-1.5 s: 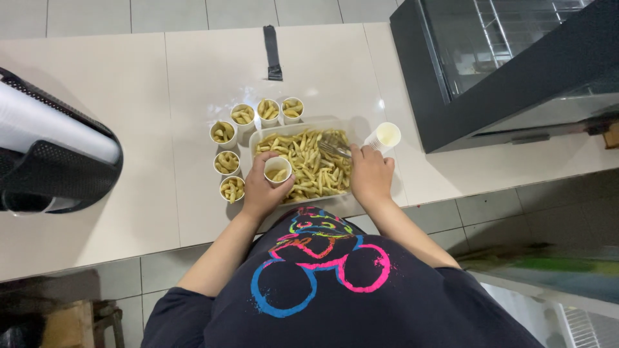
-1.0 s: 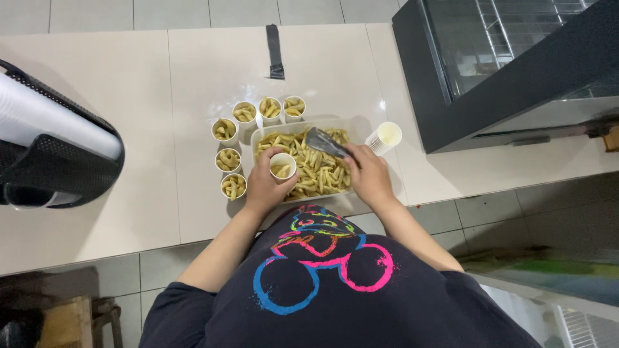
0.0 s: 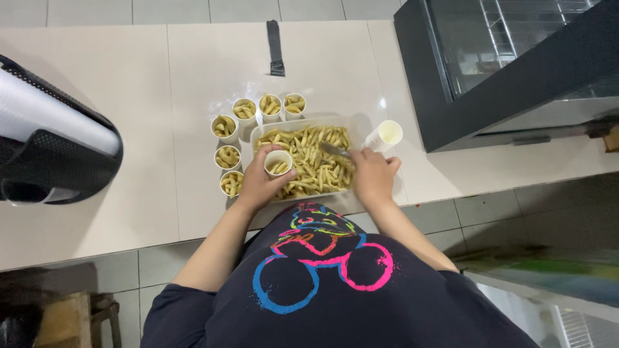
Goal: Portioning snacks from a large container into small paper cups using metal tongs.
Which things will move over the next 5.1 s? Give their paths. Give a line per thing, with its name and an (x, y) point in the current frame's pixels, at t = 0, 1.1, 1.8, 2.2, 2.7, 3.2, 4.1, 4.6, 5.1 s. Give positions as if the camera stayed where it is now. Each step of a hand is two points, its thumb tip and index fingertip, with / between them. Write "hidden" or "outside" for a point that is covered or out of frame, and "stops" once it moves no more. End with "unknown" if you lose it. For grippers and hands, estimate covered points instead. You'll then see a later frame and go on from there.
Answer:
metal tongs: (339, 152) (355, 147) (355, 162) (361, 170) (352, 179) (351, 178) (335, 184) (358, 178) (346, 171)
right hand: (361, 161)/(352, 152) (369, 162)/(366, 154) (370, 167)/(365, 162) (381, 167)/(375, 171) (365, 173)/(363, 173) (369, 176)/(360, 176) (344, 180)/(344, 177) (366, 169)/(367, 169) (319, 196)/(316, 189)

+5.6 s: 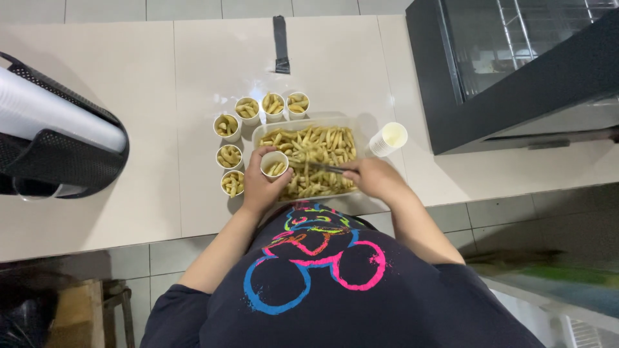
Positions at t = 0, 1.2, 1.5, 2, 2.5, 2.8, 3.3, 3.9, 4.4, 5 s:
metal tongs: (329, 168) (359, 148) (345, 151) (343, 150) (346, 155) (347, 152) (309, 168) (340, 154) (337, 162) (351, 175)
right hand: (346, 177)/(341, 169) (370, 160)/(369, 154) (351, 163)/(354, 150) (350, 162)/(352, 154) (349, 169)/(354, 151) (353, 166)/(352, 150) (325, 185)/(317, 162) (351, 165)/(353, 157) (347, 174)/(348, 165) (374, 175)/(365, 177)

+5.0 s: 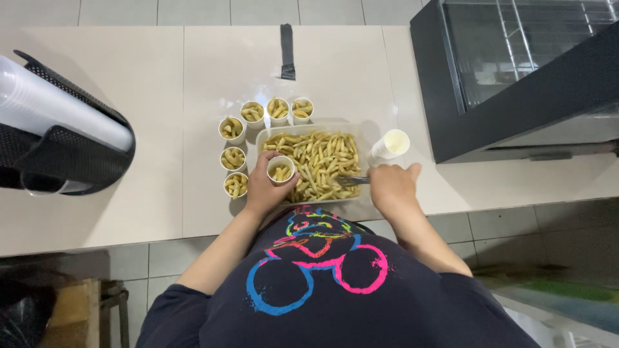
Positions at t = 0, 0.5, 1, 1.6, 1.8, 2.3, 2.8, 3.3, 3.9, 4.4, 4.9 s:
metal tongs: (355, 180) (323, 190) (321, 184) (340, 157) (350, 161) (341, 141) (345, 144) (333, 145) (328, 147) (315, 165) (354, 143)
right hand: (378, 180)/(369, 182) (331, 198)/(323, 192) (321, 184)/(325, 187) (355, 160)/(357, 167) (362, 167)/(366, 173) (355, 155)/(356, 148) (354, 156)/(358, 152) (342, 162)/(347, 149) (341, 162)/(342, 150) (331, 177)/(327, 163) (361, 158)/(364, 154)

